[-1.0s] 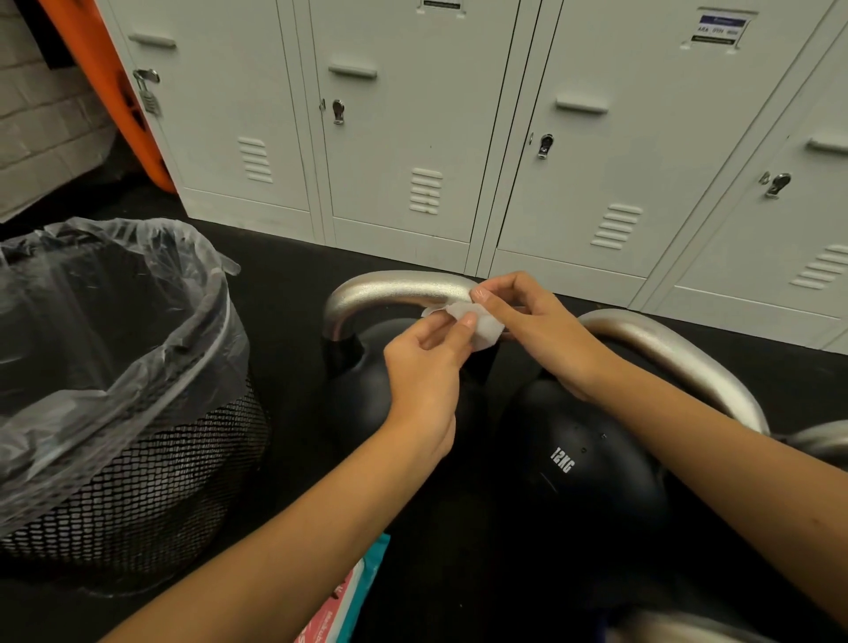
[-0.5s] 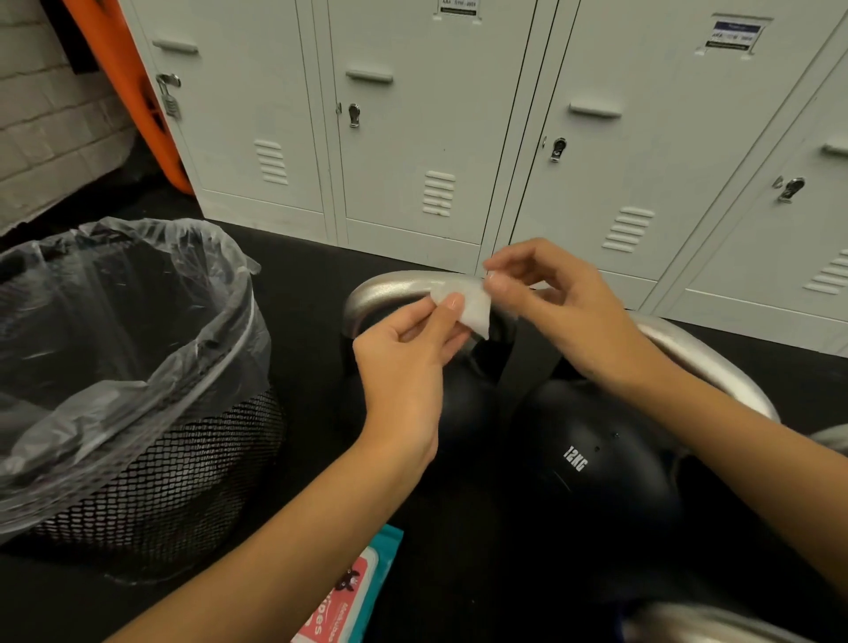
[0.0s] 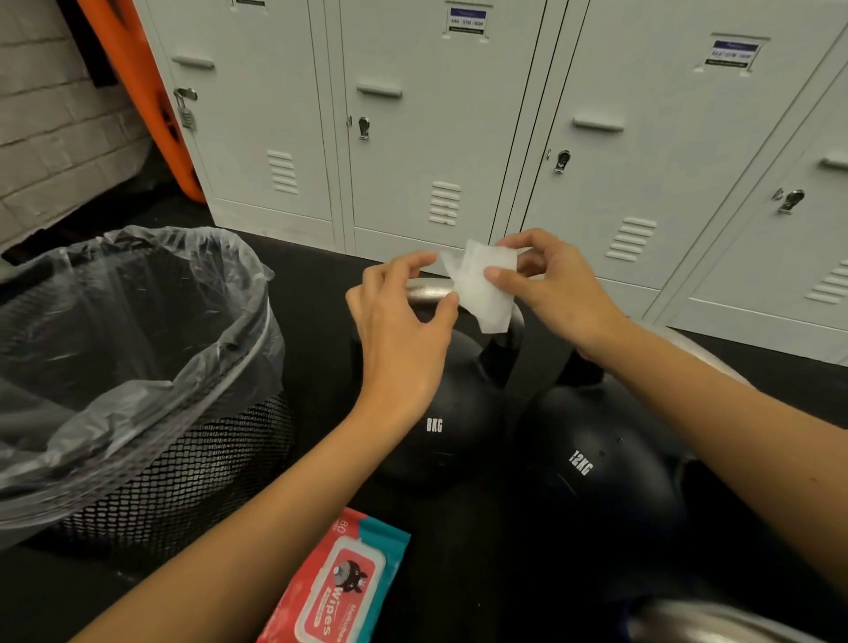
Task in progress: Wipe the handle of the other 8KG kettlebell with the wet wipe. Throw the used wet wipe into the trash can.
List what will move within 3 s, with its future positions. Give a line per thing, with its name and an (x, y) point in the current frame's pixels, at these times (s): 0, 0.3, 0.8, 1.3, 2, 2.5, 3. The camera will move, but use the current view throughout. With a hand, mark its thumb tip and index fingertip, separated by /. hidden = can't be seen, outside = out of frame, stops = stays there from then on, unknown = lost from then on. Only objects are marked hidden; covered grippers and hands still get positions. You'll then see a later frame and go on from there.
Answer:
white wet wipe: (482, 284) (463, 295) (376, 299) (491, 303) (516, 373) (391, 276) (145, 339)
left hand: (456, 293)/(438, 254) (427, 313)/(387, 276) (394, 357)/(340, 322) (397, 360)/(349, 322) (401, 353)/(370, 308) (366, 288)/(369, 279) (124, 338)/(99, 317)
right hand: (487, 269)/(494, 247) (472, 277)/(458, 278) (398, 334)/(370, 301) (485, 321)/(495, 276) (502, 376)/(512, 378) (374, 293)/(403, 243) (151, 314)/(138, 311)

